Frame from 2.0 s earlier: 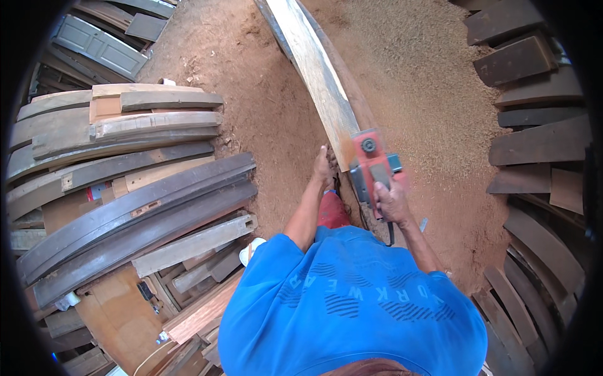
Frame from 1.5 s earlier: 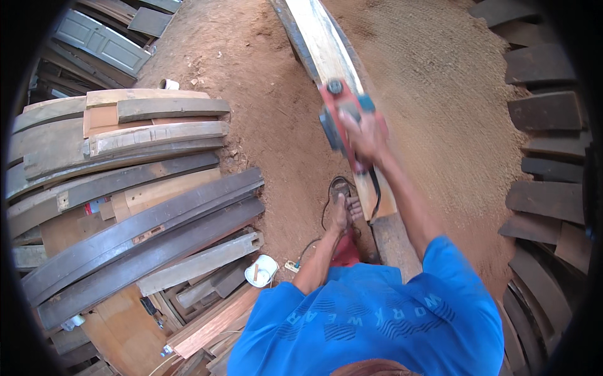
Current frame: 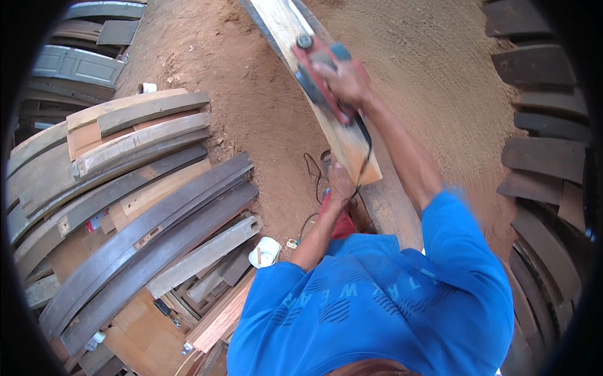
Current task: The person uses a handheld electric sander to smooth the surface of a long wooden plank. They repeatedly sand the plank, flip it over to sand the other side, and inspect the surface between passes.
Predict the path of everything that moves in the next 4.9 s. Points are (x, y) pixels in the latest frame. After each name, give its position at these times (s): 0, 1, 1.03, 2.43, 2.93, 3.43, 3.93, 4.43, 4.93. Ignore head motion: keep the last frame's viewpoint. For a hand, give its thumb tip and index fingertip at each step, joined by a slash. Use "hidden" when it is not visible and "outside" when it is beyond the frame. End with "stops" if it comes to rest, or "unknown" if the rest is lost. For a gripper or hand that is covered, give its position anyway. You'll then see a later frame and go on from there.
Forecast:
long pale wooden plank: (315, 83) (318, 69) (316, 69) (311, 65) (321, 85) (313, 65) (320, 57) (336, 61) (335, 62)
red corded electric planer: (323, 80) (374, 125) (380, 134) (407, 214) (411, 213) (411, 212) (408, 216) stops
left hand: (339, 163)/(341, 151) (356, 163)/(342, 152) (354, 164)/(342, 154) (309, 158)/(287, 143) (347, 185)/(334, 177) (345, 154)/(346, 150) (325, 174)/(325, 172) (328, 191)/(331, 193) (324, 192)/(327, 193)
right hand: (314, 66)/(321, 75) (387, 119)/(378, 123) (393, 132)/(384, 136) (409, 228)/(408, 228) (413, 227)/(412, 232) (411, 226)/(411, 231) (414, 215)/(426, 199) (362, 171)/(385, 132) (365, 171)/(386, 131)

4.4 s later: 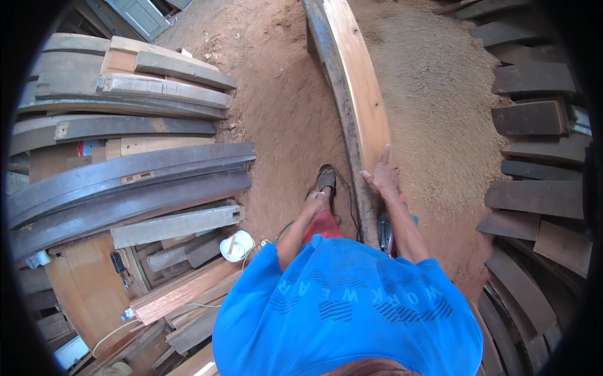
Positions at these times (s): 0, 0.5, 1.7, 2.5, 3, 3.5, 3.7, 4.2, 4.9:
long pale wooden plank: (365, 83) (364, 83) (364, 76) (346, 101) (366, 108) (367, 106) (372, 103) (386, 107) (358, 90)
left hand: (323, 192)/(324, 197) (320, 192)/(321, 195) (319, 194)/(320, 198) (315, 186)/(303, 163) (270, 148)/(271, 121) (316, 134)/(303, 113) (330, 188)/(321, 172) (365, 177)/(354, 159) (344, 166)/(338, 165)
right hand: (363, 174)/(391, 146) (366, 174)/(392, 145) (367, 172)/(390, 141) (346, 209)/(345, 195) (435, 159)/(451, 139) (449, 189)/(465, 166) (436, 200)/(450, 188) (433, 186)/(429, 193) (352, 189)/(382, 170)

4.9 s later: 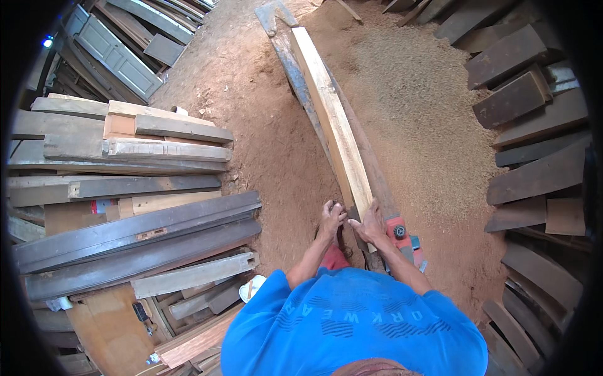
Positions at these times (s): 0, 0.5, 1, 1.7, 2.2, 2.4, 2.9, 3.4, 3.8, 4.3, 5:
long pale wooden plank: (337, 127) (326, 139) (324, 137) (340, 121) (340, 121) (341, 120) (330, 122) (340, 116) (342, 123) stops
left hand: (338, 203)/(334, 201) (329, 226)/(329, 218) (345, 231)/(341, 226) (321, 230)/(323, 233) (331, 226)/(331, 225) (328, 228)/(328, 229) (344, 207)/(343, 205) (361, 192)/(353, 187) (328, 231)/(327, 230) (336, 226)/(334, 224) (335, 225)/(332, 223)
right hand: (349, 223)/(375, 199) (344, 219)/(353, 208) (353, 204)/(358, 204) (371, 196)/(390, 171) (361, 210)/(383, 176) (361, 210)/(383, 175) (351, 228)/(376, 194) (363, 210)/(382, 177) (369, 199)/(387, 168) (361, 206)/(383, 171) (362, 204)/(384, 169)

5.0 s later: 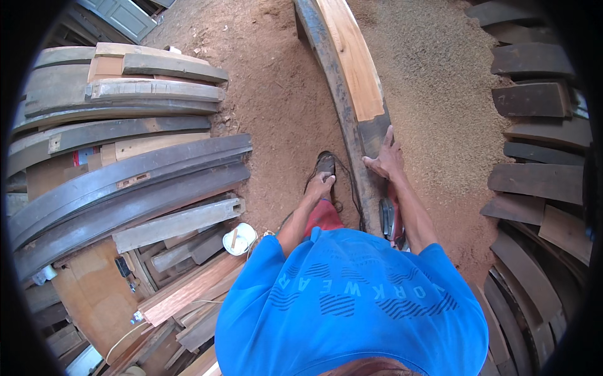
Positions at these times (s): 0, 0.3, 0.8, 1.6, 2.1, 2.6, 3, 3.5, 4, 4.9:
long pale wooden plank: (361, 71) (361, 72) (359, 73) (342, 85) (353, 89) (347, 82) (321, 17) (319, 27) (345, 97) (360, 98)
red corded electric planer: (394, 214) (394, 214) (394, 214) (394, 214) (394, 214) (394, 214) (394, 214) (400, 214) (400, 214) (383, 185)
left hand: (333, 177)/(329, 174) (331, 182)/(329, 178) (329, 184)/(326, 181) (318, 155)/(326, 155) (335, 168)/(325, 162) (332, 169)/(343, 153) (240, 99)/(287, 51) (244, 102)/(295, 57) (336, 181)/(341, 175) (337, 135)/(341, 134)
right hand: (367, 160)/(395, 127) (367, 159)/(395, 127) (367, 153)/(394, 124) (336, 179)/(339, 162) (355, 176)/(362, 161) (365, 181)/(359, 161) (395, 196)/(393, 160) (398, 222)/(408, 211) (396, 225)/(400, 217) (387, 194)/(380, 193)

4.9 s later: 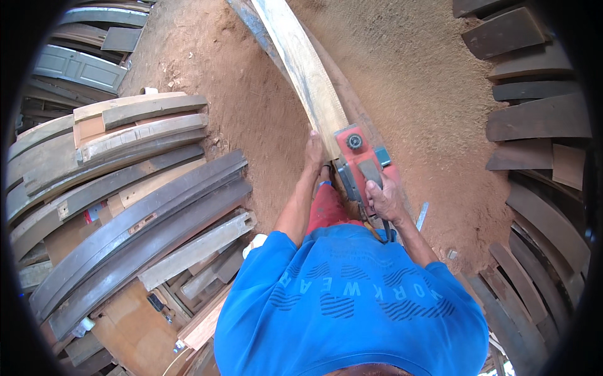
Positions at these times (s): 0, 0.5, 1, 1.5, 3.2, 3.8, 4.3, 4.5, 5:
long pale wooden plank: (318, 89) (293, 52) (293, 52) (293, 52) (288, 31) (289, 30) (287, 26) (289, 36) (303, 56)
red corded electric planer: (364, 171) (342, 129) (323, 89) (306, 59) outside outside outside outside (332, 37)
left hand: (313, 131)/(319, 128) (330, 173)/(326, 159) (350, 220)/(347, 211) (275, 139)/(279, 145) (301, 43)/(269, 42) (308, 48)/(274, 47) (309, 46)/(275, 45) (306, 48)/(273, 47) (303, 66)/(281, 59)
right hand: (369, 181)/(365, 179) (343, 135)/(352, 123) (321, 82)/(329, 84) (302, 44)/(309, 57) outside outside outside outside (335, 26)/(335, 36)

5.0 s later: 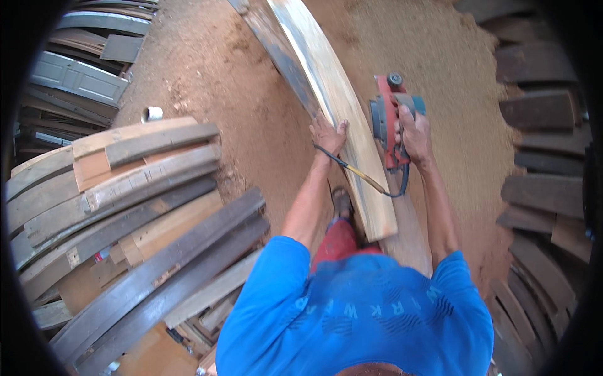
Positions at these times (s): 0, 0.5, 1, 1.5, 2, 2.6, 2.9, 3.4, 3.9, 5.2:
long pale wooden plank: (341, 108) (341, 107) (341, 107) (341, 107) (341, 107) (341, 107) (339, 96) (335, 87) (332, 79) (358, 155)
red corded electric planer: (396, 120) (391, 234) (381, 223) (365, 170) (341, 110) (313, 39) (300, 21) (292, 2) outside (380, 252)
left hand: (345, 126)/(320, 113) (350, 229)/(352, 236) (353, 211)/(363, 210) (373, 253)/(369, 248) (296, 179)/(295, 188) (349, 126)/(315, 121) (362, 114)/(337, 92) (369, 117)/(343, 94) (368, 116)/(342, 94) (345, 205)/(363, 206)
right hand: (401, 107)/(394, 112) (392, 248)/(390, 236) (380, 235)/(391, 210) (362, 171)/(371, 152) (335, 99)/(345, 99) (303, 21)/(315, 33) (290, 1)/(306, 21) outside outside (382, 269)/(380, 258)

